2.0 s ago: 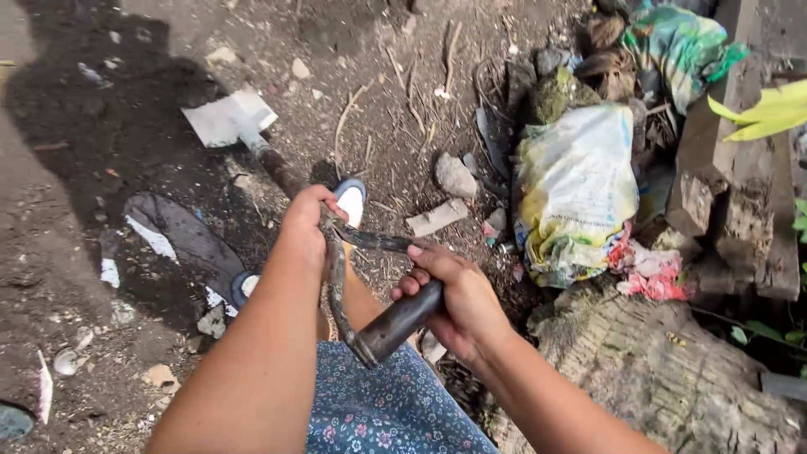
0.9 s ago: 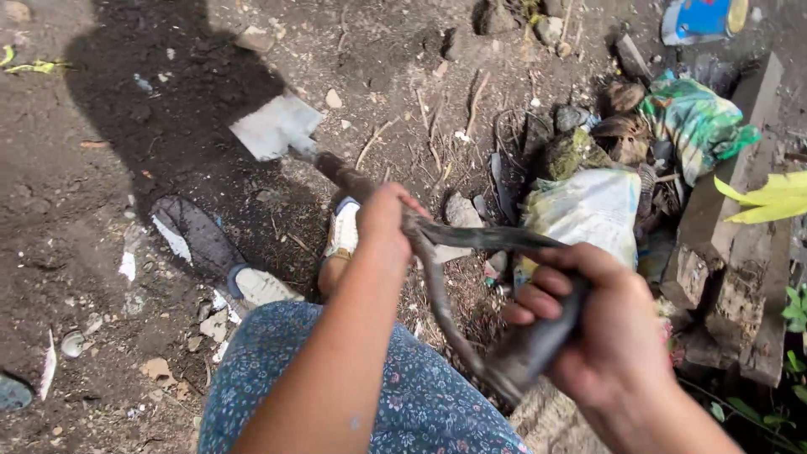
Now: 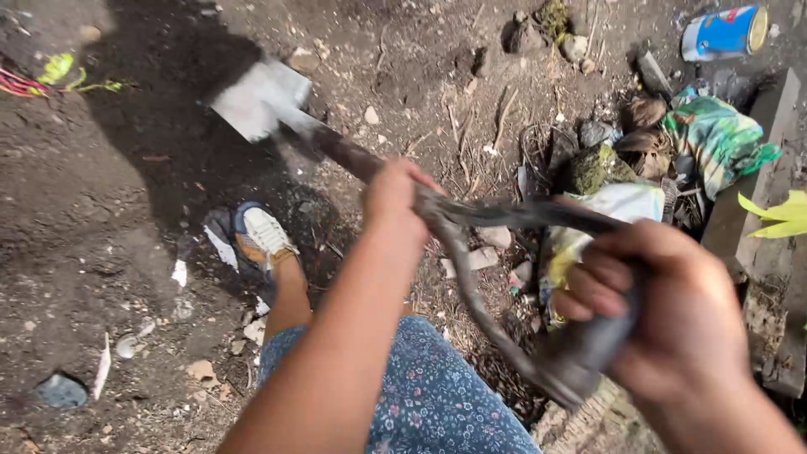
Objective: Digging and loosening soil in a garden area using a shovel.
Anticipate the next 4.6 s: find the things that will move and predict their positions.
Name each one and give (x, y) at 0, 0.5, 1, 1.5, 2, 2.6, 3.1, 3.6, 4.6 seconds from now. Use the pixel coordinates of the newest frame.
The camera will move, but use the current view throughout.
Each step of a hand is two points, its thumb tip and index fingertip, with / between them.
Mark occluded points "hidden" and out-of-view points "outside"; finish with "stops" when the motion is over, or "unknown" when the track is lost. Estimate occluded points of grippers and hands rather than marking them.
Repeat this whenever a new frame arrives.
metal shovel with D-handle: (385, 180) (308, 198) (267, 164) (157, 103) (101, 47) (171, 140) (128, 163) (97, 156) (266, 148)
left hand: (418, 166)/(414, 171) (332, 187)/(327, 196) (325, 159)/(320, 165) (194, 78)/(196, 103) (156, 44)/(159, 58) (237, 132)/(238, 138) (201, 150)/(197, 159) (178, 146)/(181, 154) (325, 148)/(325, 159)
right hand: (605, 237)/(559, 201) (399, 262)/(384, 228) (440, 189)/(395, 153) (231, 195)/(194, 132) (78, 80)/(32, 42) (185, 159)/(177, 125) (142, 234)/(137, 200) (225, 280)/(210, 237) (418, 241)/(448, 169)

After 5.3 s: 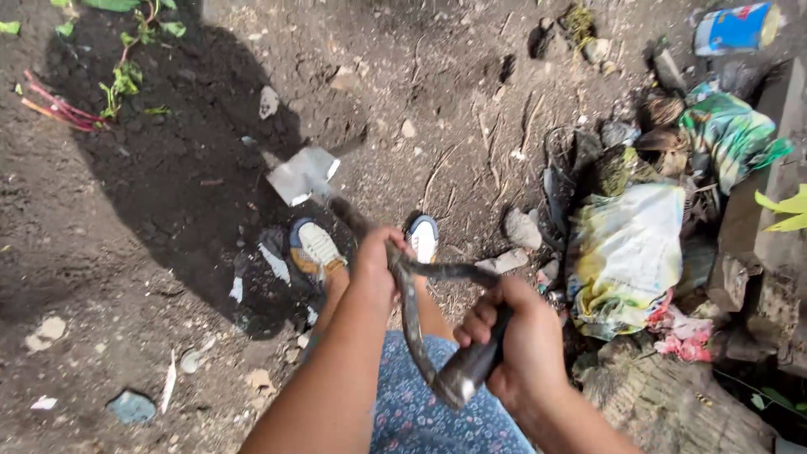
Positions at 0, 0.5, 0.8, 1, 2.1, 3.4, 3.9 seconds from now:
metal shovel with D-handle: (376, 242) (391, 255) (321, 224) (336, 232) (531, 157) (492, 124) (488, 171)
left hand: (394, 232)/(392, 235) (415, 244)/(409, 253) (338, 207)/(333, 211) (355, 209)/(349, 218) (519, 151)/(518, 155) (468, 137)/(477, 157) (471, 165)/(472, 169)
right hand: (496, 286)/(495, 299) (569, 345)/(572, 362) (445, 258)/(453, 273) (478, 277)/(483, 297) (687, 146)/(665, 143) (604, 84)/(587, 83) (634, 173)/(623, 166)

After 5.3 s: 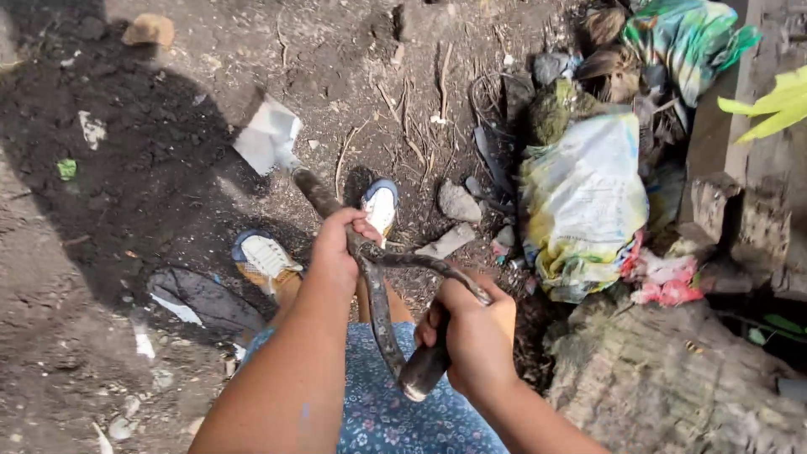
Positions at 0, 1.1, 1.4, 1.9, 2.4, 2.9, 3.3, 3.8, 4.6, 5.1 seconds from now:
metal shovel with D-handle: (345, 230) (354, 221) (350, 221) (355, 229) (321, 259) (311, 251) (256, 244) (278, 251) (532, 143) (397, 156)
left hand: (363, 212)/(360, 215) (361, 200)/(351, 208) (355, 200)/(345, 210) (372, 212)/(370, 214) (326, 220)/(318, 233) (348, 208)/(351, 218) (297, 212)/(297, 219) (311, 219)/(302, 231) (546, 114)/(535, 118) (384, 144)/(379, 152)
right hand: (440, 286)/(432, 272) (439, 273)/(431, 256) (453, 295)/(445, 252) (476, 257)/(477, 267) (386, 315)/(388, 283) (538, 327)/(545, 340) (334, 257)/(331, 241) (397, 305)/(388, 269) outside (480, 188)/(466, 149)

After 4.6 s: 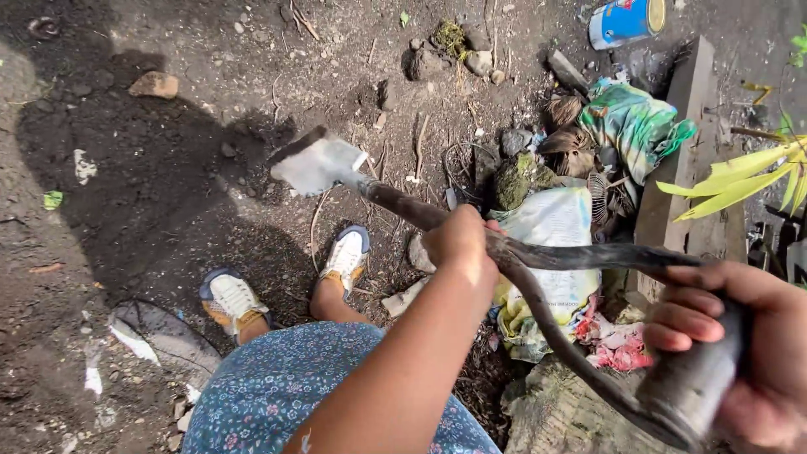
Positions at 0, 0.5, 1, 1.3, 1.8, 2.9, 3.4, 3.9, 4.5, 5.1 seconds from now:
metal shovel with D-handle: (454, 230) (345, 223) (446, 222) (368, 207) (379, 181) (366, 196) (313, 193) (357, 175) (371, 227) (298, 231)
left hand: (475, 203)/(466, 205) (342, 206)/(337, 212) (466, 215)/(455, 218) (382, 201)/(377, 206) (399, 178)/(394, 183) (393, 195)/(388, 202) (324, 185)/(321, 191) (373, 162)/(378, 167) (399, 222)/(395, 224) (323, 226)/(324, 232)
right hand: (688, 272)/(692, 280) (399, 266)/(393, 231) (659, 270)/(685, 293) (470, 239)/(460, 220) (564, 253)/(533, 215) (513, 206)/(484, 186) (395, 269)/(394, 224) (455, 182)/(456, 193) (521, 243)/(518, 251) (399, 263)/(402, 235)

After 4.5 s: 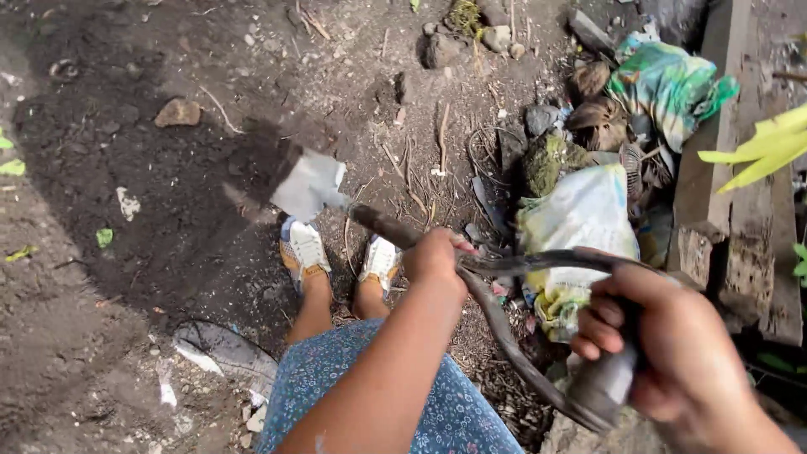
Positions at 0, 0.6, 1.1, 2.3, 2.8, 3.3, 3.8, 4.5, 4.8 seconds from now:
metal shovel with D-handle: (431, 250) (360, 258) (436, 259) (272, 314) (260, 308) (291, 361) (294, 426) (235, 409) (208, 438)
left hand: (450, 234)/(446, 236) (373, 240)/(374, 246) (448, 227)/(446, 233) (304, 278)/(306, 288) (293, 259)/(282, 273) (314, 310)/(302, 318) (326, 361)/(318, 367) (269, 352)/(258, 358) (259, 378)/(247, 386)
right hand: (599, 273)/(595, 279) (478, 300)/(473, 267) (641, 278)/(665, 296) (362, 353)/(361, 335) (309, 349)/(326, 321) (346, 439)/(341, 436) outside outside outside

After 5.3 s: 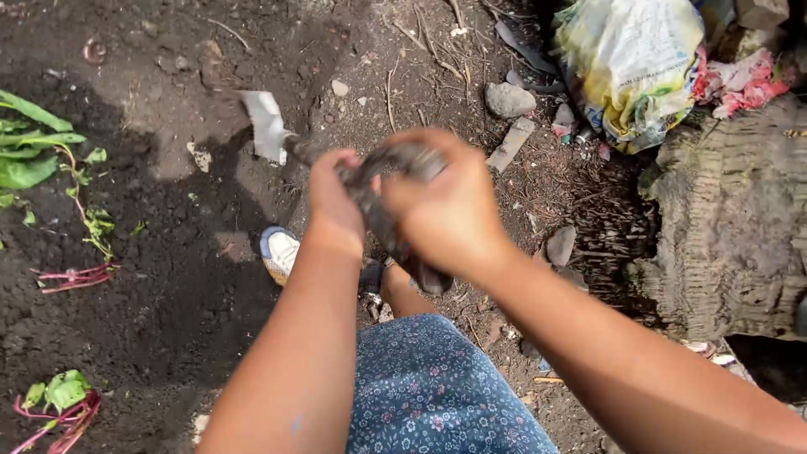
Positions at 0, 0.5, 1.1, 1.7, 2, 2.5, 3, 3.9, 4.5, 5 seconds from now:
metal shovel with D-handle: (340, 174) (369, 173) (371, 208) (322, 227) (324, 240) (296, 235) (237, 282) (391, 376) (321, 371) (265, 395)
left hand: (351, 150)/(354, 161) (400, 155)/(402, 163) (396, 189)/(396, 198) (344, 203)/(338, 206) (354, 212)/(355, 223) (316, 202)/(326, 209) (275, 230)/(280, 237) (395, 294)/(401, 305) (328, 319)/(325, 325) (286, 320)/(288, 330)
right hand: (407, 172)/(400, 151) (453, 176)/(452, 149) (494, 245)/(483, 194) (356, 240)/(354, 210) (419, 268)/(413, 226) (337, 205)/(336, 191) (320, 324)/(325, 267) outside outside/(372, 404) outside/(367, 438)

